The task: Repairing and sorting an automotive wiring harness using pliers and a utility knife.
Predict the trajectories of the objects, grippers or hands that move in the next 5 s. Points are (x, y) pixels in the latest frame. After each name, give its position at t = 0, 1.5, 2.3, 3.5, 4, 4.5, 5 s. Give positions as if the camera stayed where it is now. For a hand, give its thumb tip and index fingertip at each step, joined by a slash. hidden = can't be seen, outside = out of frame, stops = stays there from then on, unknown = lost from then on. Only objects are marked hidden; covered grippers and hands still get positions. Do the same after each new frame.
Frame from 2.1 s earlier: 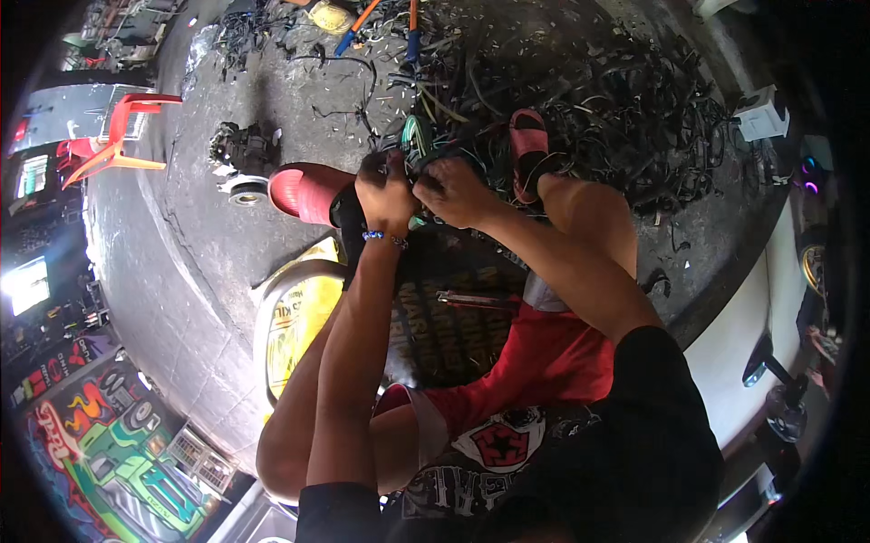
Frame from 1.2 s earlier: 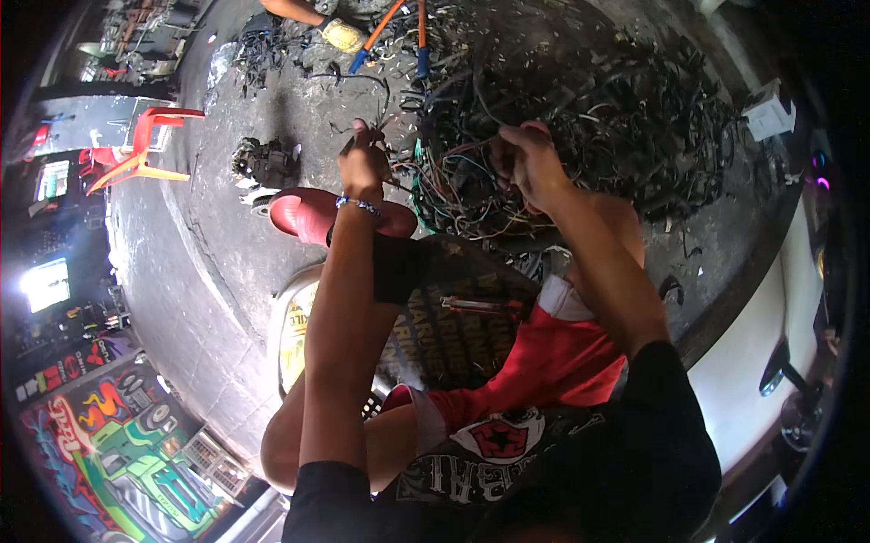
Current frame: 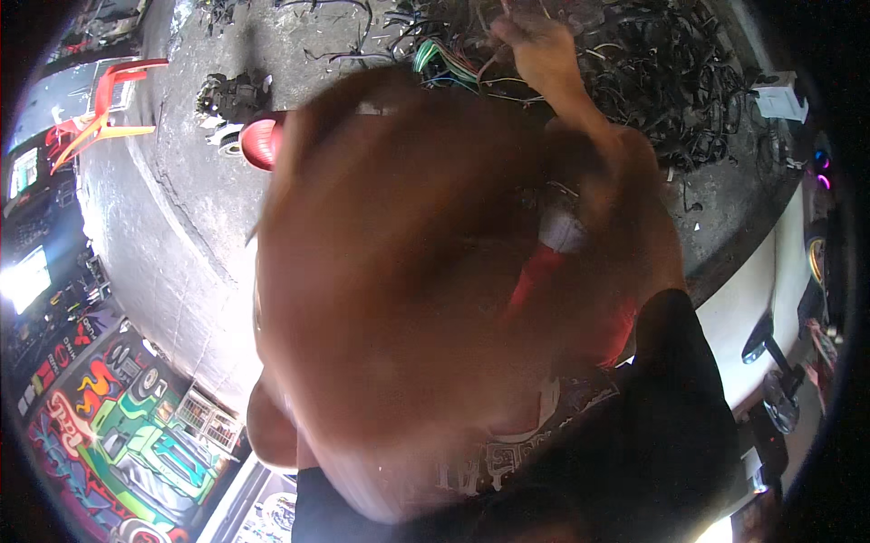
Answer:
multicolored automotive wiring harness: (455, 61) outside outside (238, 143) (488, 30) (552, 64) (578, 51)
right hand: (497, 26)/(495, 25) (452, 96)/(474, 42) (567, 19)/(572, 10) (469, 182)/(438, 138) (481, 77)/(481, 67) (573, 9)/(558, 9) outside/(621, 10)

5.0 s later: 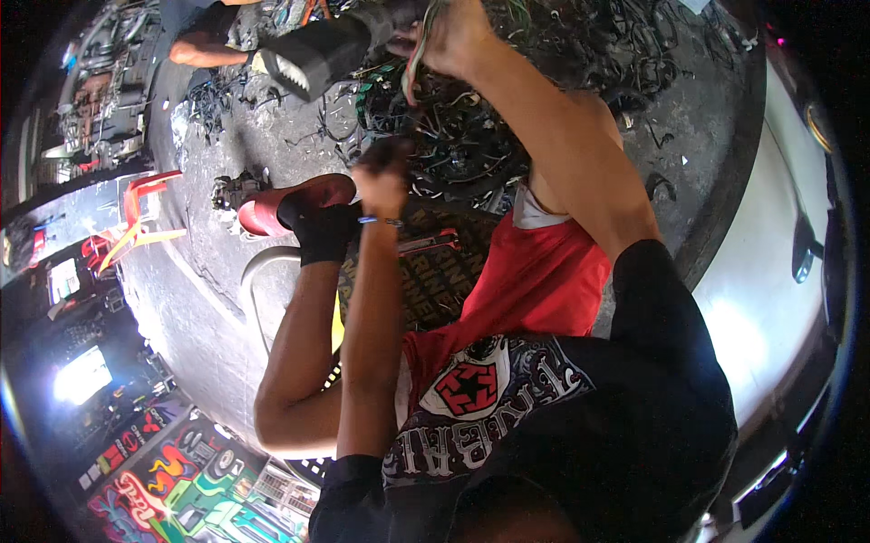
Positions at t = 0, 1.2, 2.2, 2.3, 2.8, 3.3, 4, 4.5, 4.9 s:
multicolored automotive wiring harness: (415, 54) (436, 63) (413, 61) (405, 60) (402, 52) (357, 109) (363, 71) (307, 95) (368, 100)
left hand: (403, 146)/(399, 143) (298, 135)/(298, 127) (433, 116)/(422, 113) (424, 103)/(417, 114) (319, 69)/(324, 79) (243, 105)/(252, 113) (248, 34)/(257, 43) (226, 145)/(238, 151) (245, 95)/(250, 99)
right hand: outside/(415, 2) outside outside/(410, 16) outside/(445, 15) (422, 91)/(413, 73) (425, 115)/(424, 117) (428, 7)/(409, 26) (393, 15)/(380, 25) (426, 56)/(425, 60)

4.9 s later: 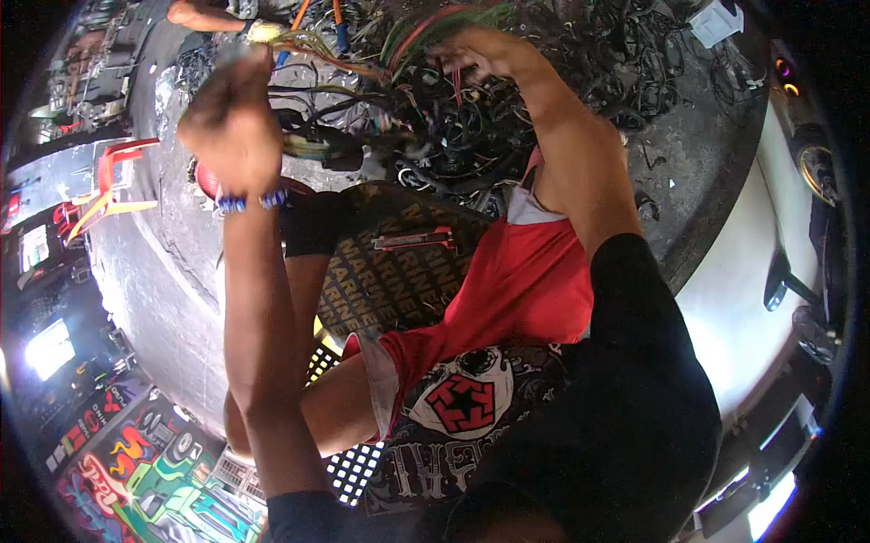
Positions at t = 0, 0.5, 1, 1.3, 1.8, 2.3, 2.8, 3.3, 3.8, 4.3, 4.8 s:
multicolored automotive wiring harness: (381, 81) (428, 48) (432, 77) (468, 61) (436, 72) (379, 87) (377, 106) (393, 112) (400, 115) (382, 116) (435, 109)
left hand: (255, 53)/(258, 59) outside (336, 115)/(338, 122) (356, 128)/(362, 134) (367, 150)/(351, 140) (381, 106)/(367, 93) (382, 144)/(377, 145) (403, 158)/(394, 145) (406, 156)/(396, 147) (406, 147)/(401, 129) (444, 131)/(431, 122)
right hand: (444, 45)/(438, 49) (468, 115)/(469, 100) (509, 53)/(518, 56) outside (485, 7)/outside (382, 77)/(371, 50) (396, 150)/(379, 119) (415, 155)/(396, 119) (423, 156)/(401, 122) (417, 134)/(404, 111) (438, 66)/(444, 61)

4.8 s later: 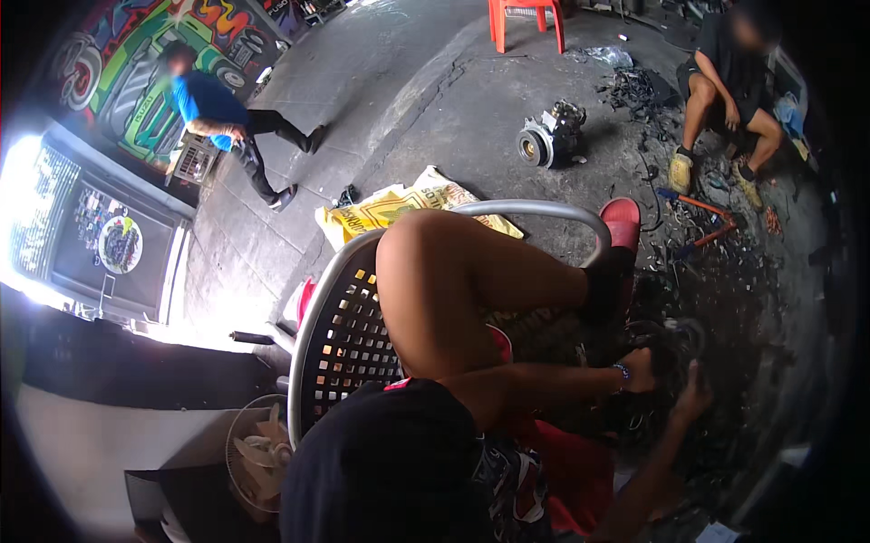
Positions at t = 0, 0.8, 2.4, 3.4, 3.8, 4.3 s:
left hand: (656, 374)/(654, 358) (645, 365)/(650, 342) (641, 360)/(655, 334) (643, 366)/(648, 344) (647, 363)/(655, 339) (639, 367)/(652, 341)

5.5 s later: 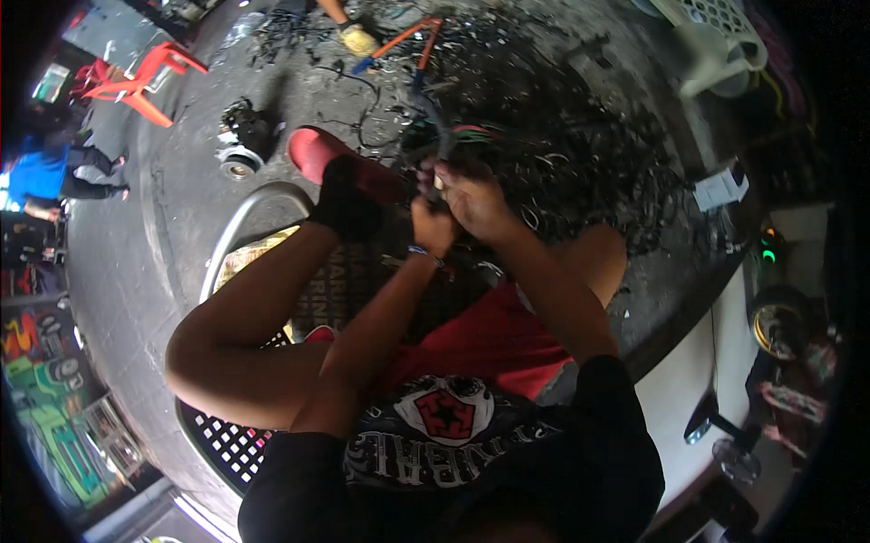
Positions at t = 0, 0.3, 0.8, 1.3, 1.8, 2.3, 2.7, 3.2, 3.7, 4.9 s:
multicolored automotive wiring harness: (455, 149) (463, 161) (451, 161) (456, 164) (458, 171) (450, 164) (439, 172) (459, 167) (442, 168) (484, 160)
left hand: (450, 191)/(445, 183) (381, 149)/(397, 158) (390, 145)/(413, 155) (388, 150)/(406, 173) (401, 152)/(415, 165) (392, 151)/(400, 165) (423, 182)/(432, 183) (455, 166)/(463, 158) (421, 154)/(438, 146) (486, 185)/(493, 189)
right hand: (442, 182)/(438, 178) (522, 163)/(524, 147) (458, 184)/(457, 170) (453, 192)/(454, 196) (464, 193)/(471, 186) (454, 191)/(455, 183) (447, 210)/(442, 206) (479, 177)/(472, 162) (455, 211)/(448, 177) (498, 170)/(489, 172)

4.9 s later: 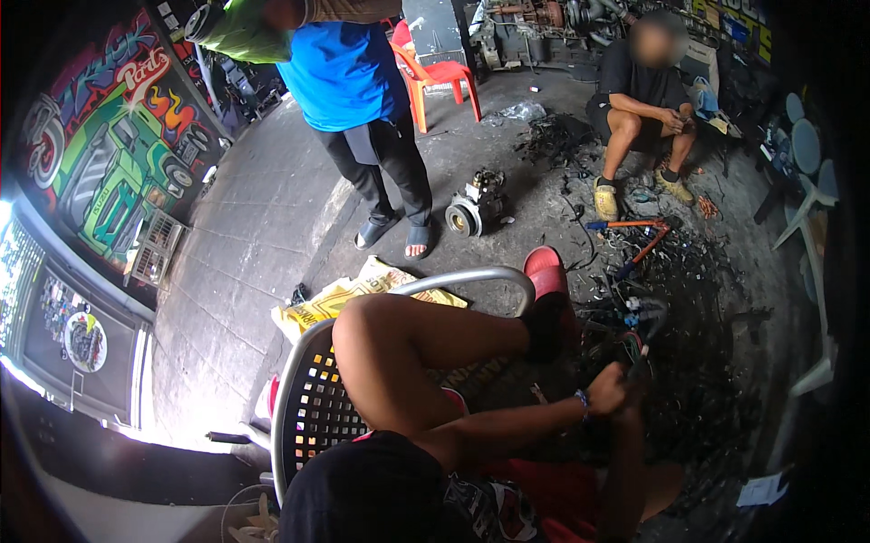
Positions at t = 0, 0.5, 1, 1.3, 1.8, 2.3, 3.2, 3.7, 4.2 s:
left hand: (630, 374)/(630, 380) (633, 350)/(634, 360) (626, 358)/(630, 359) (623, 371)/(628, 369) (620, 358)/(625, 362) (607, 367)/(614, 365) (631, 380)/(636, 373) (621, 368)/(627, 364) (624, 377)/(624, 371)
right hand: (631, 369)/(624, 367) (639, 364)/(630, 365) (633, 370)/(635, 365) (636, 370)/(636, 366) (626, 369)/(624, 362) (634, 358)/(632, 352) (654, 380)/(652, 385) (636, 371)/(635, 376) (642, 362)/(644, 365)

